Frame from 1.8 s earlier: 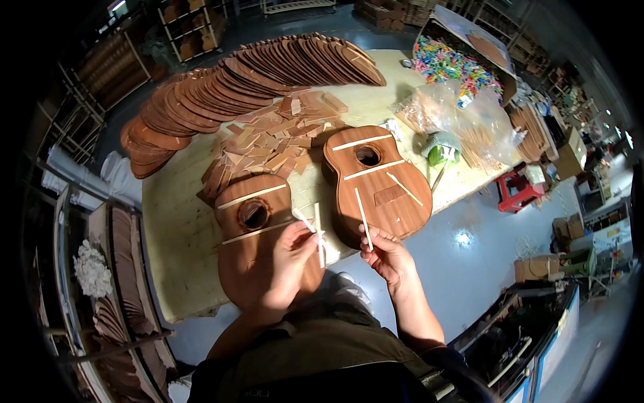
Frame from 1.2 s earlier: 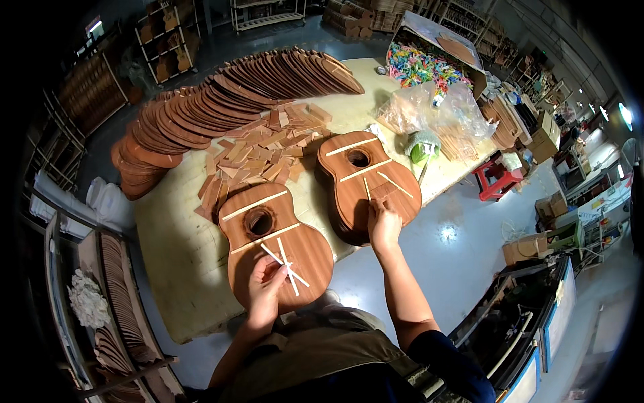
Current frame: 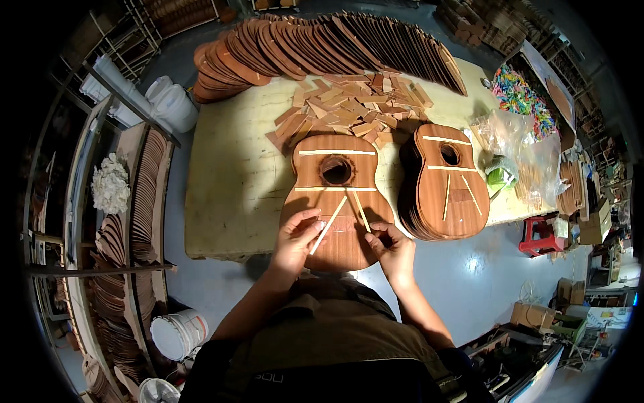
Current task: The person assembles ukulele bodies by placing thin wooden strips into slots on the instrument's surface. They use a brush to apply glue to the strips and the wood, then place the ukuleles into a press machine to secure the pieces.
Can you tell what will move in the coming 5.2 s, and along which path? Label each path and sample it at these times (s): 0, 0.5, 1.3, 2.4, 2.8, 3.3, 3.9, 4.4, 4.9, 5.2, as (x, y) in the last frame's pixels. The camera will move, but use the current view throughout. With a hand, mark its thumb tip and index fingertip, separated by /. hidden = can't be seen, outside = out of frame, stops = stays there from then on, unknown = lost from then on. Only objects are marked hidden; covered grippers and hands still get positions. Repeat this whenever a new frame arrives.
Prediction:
thin pale wooden brace strip: (328, 225) (324, 230) (313, 222) (310, 224) (310, 220) (314, 223) (316, 223) (337, 219) (337, 219) hidden
thin pale wooden brace strip: (362, 214) (362, 218) (358, 217) (351, 219) (347, 214) (356, 216) (361, 218) (359, 219) hidden hidden
left hand: (317, 226)/(319, 212) (317, 230)/(321, 221) (313, 229)/(311, 220) (311, 226)/(308, 216) (306, 227)/(307, 215) (313, 229)/(316, 218) (312, 219)/(315, 211) (305, 208)/(304, 205) (413, 291)/(414, 291) (438, 339)/(441, 339)
right hand: (368, 236)/(375, 226) (375, 241)/(377, 233) (370, 241)/(366, 229) (367, 240)/(369, 226) (360, 241)/(361, 227) (368, 242)/(364, 227) (374, 232)/(377, 220) (422, 283)/(429, 273) (391, 382)/(384, 382) (388, 399)/(386, 397)

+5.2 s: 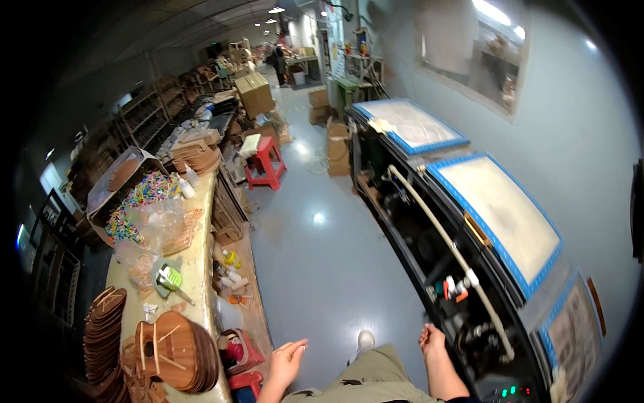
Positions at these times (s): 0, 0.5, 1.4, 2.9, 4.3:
blue-framed press lid with taped handle: (410, 124) (410, 124) (410, 124) (401, 100) (415, 92)
left hand: (302, 348)/(305, 342) (302, 266)/(302, 266) (304, 185)/(303, 189) (334, 133)/(336, 135) (380, 102)/(382, 102)
right hand: (429, 324)/(426, 328) (399, 229)/(393, 236) (388, 169)/(383, 172) (384, 113)/(387, 115) (411, 120)/(412, 121)

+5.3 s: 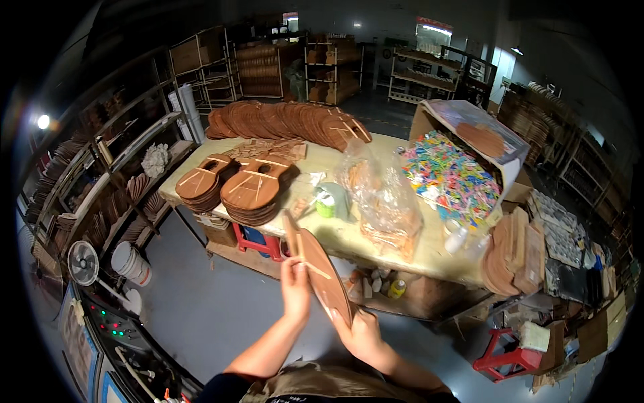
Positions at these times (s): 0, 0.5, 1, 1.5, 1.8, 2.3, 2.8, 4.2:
thin pale wooden brace strip: (238, 185) (238, 185) (238, 185) (238, 185) (238, 185) (238, 185) (228, 167) (188, 170)
thin pale wooden brace strip: (188, 180) (188, 180) (188, 180) (188, 180) (188, 180) (188, 180) (188, 180) (209, 163)
thin pale wooden brace strip: (201, 184) (201, 184) (201, 184) (201, 184) (201, 184) (201, 184) (201, 184) (222, 189)
braced wooden ukulele soundboard: (254, 183) (254, 183) (254, 183) (254, 183) (254, 183) (256, 177) (244, 158) (208, 161)
braced wooden ukulele soundboard: (202, 176) (202, 176) (202, 176) (202, 176) (202, 176) (202, 176) (202, 176) (221, 167)
braced wooden ukulele soundboard: (300, 254) (340, 87) (343, 123) (334, 121) (330, 125) (330, 125) (330, 125) hidden
braced wooden ukulele soundboard: (322, 274) (342, 97) (346, 122) (338, 123) (336, 129) stops
left hand: (302, 266)/(301, 259) (218, 217)/(214, 212) (204, 224)/(202, 227) (226, 202)/(228, 201) (235, 216)/(238, 213) (239, 214)/(243, 214) (218, 199)/(223, 203) (179, 191)/(187, 185)
right hand: (333, 313)/(336, 294) (338, 116)/(342, 121) (341, 142)/(348, 137) (329, 145)/(339, 135) (289, 187)/(292, 189) (282, 193)/(287, 191) (258, 176)/(268, 170) (226, 206)/(243, 196)

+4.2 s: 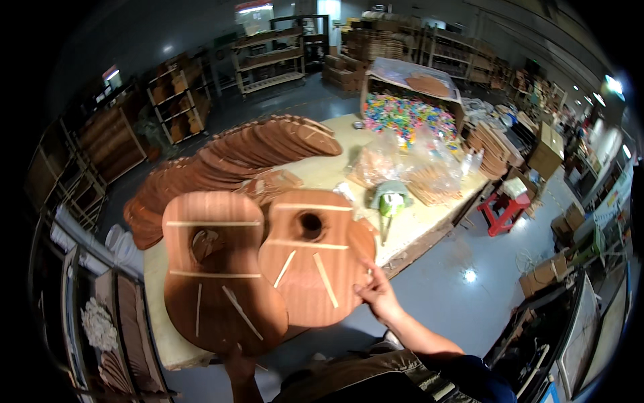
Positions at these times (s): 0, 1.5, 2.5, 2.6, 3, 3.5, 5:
thin pale wooden brace strip: (198, 310) (588, 288) hidden hidden hidden hidden hidden
thin pale wooden brace strip: (285, 269) (570, 347) hidden hidden hidden hidden hidden
thin pale wooden brace strip: (326, 280) (566, 358) hidden hidden hidden hidden hidden
braced wooden ukulele soundboard: (219, 275) (591, 292) hidden hidden hidden hidden hidden
braced wooden ukulele soundboard: (312, 257) (572, 354) hidden hidden hidden hidden hidden
blue-framed press lid with taped handle: hidden (607, 337) (579, 335) (577, 336) (559, 351) (561, 351) hidden
left hand: (234, 346)/(227, 328) (580, 290)/(579, 291) (596, 284)/(601, 282) (592, 296)/(596, 297) (570, 327)/(575, 329) (571, 322)/(578, 324) (536, 355)/(533, 364)
right hand: (355, 289)/(361, 261) (564, 363)/(563, 371) (583, 313)/(592, 311) (577, 314)/(585, 312) (538, 341)/(542, 354) (507, 357)/(497, 375) (467, 301)/(462, 302)

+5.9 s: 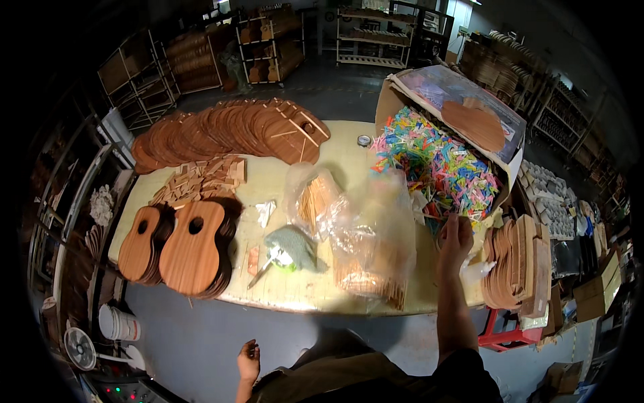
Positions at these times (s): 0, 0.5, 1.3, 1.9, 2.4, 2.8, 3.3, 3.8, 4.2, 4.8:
round pressure gauge: (364, 140) (364, 140) (344, 130) (351, 162) (356, 194) (342, 221) (327, 257) (349, 311) (372, 377) (299, 354)
left hand: (258, 349)/(255, 342) (262, 360)/(257, 359) (270, 361)/(265, 361) (271, 362)/(267, 360) (267, 361)/(264, 358) (262, 362)/(260, 359) (257, 368)/(255, 364) (252, 378)/(250, 374) (246, 391)/(244, 387) outside
right hand: (448, 216)/(444, 223) (372, 146)/(379, 139) (337, 147)/(345, 118) (347, 184)/(352, 144) (380, 181)/(358, 181) (370, 201)/(339, 205) (357, 237)/(324, 240) (371, 298)/(359, 295) (374, 362)/(374, 365) (307, 336)/(311, 339)

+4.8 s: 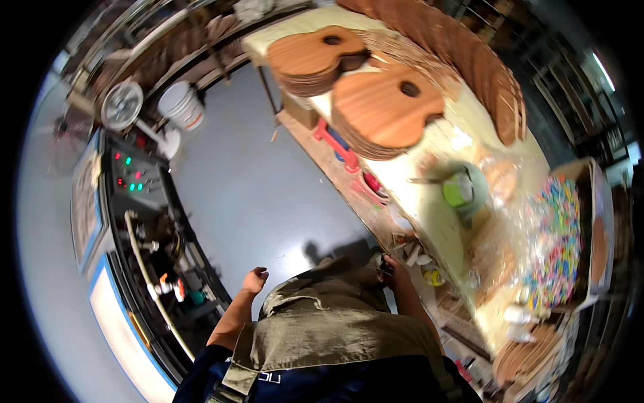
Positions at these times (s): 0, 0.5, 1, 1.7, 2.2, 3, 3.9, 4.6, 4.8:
round pressure gauge: (383, 268) (331, 257) (327, 231) (330, 161) hidden hidden hidden hidden hidden
bunch of thin wooden strips: hidden hidden hidden hidden hidden hidden (528, 277) (383, 99) (386, 104)
left hand: (267, 273)/(265, 270) (271, 300)/(270, 298) (282, 346)/(281, 345) (274, 309)/(272, 306) (309, 200)/(312, 196) (397, 149)/(404, 143) (367, 114)/(375, 113) (356, 122)/(366, 118) (358, 118)/(367, 114)
right hand: (387, 256)/(385, 260) (343, 253)/(341, 259) (334, 228)/(336, 236) (359, 249)/(359, 252) (489, 279)/(480, 283) (480, 260)/(482, 258) (539, 265)/(531, 269) (394, 115)/(403, 106) (389, 125)/(395, 118)

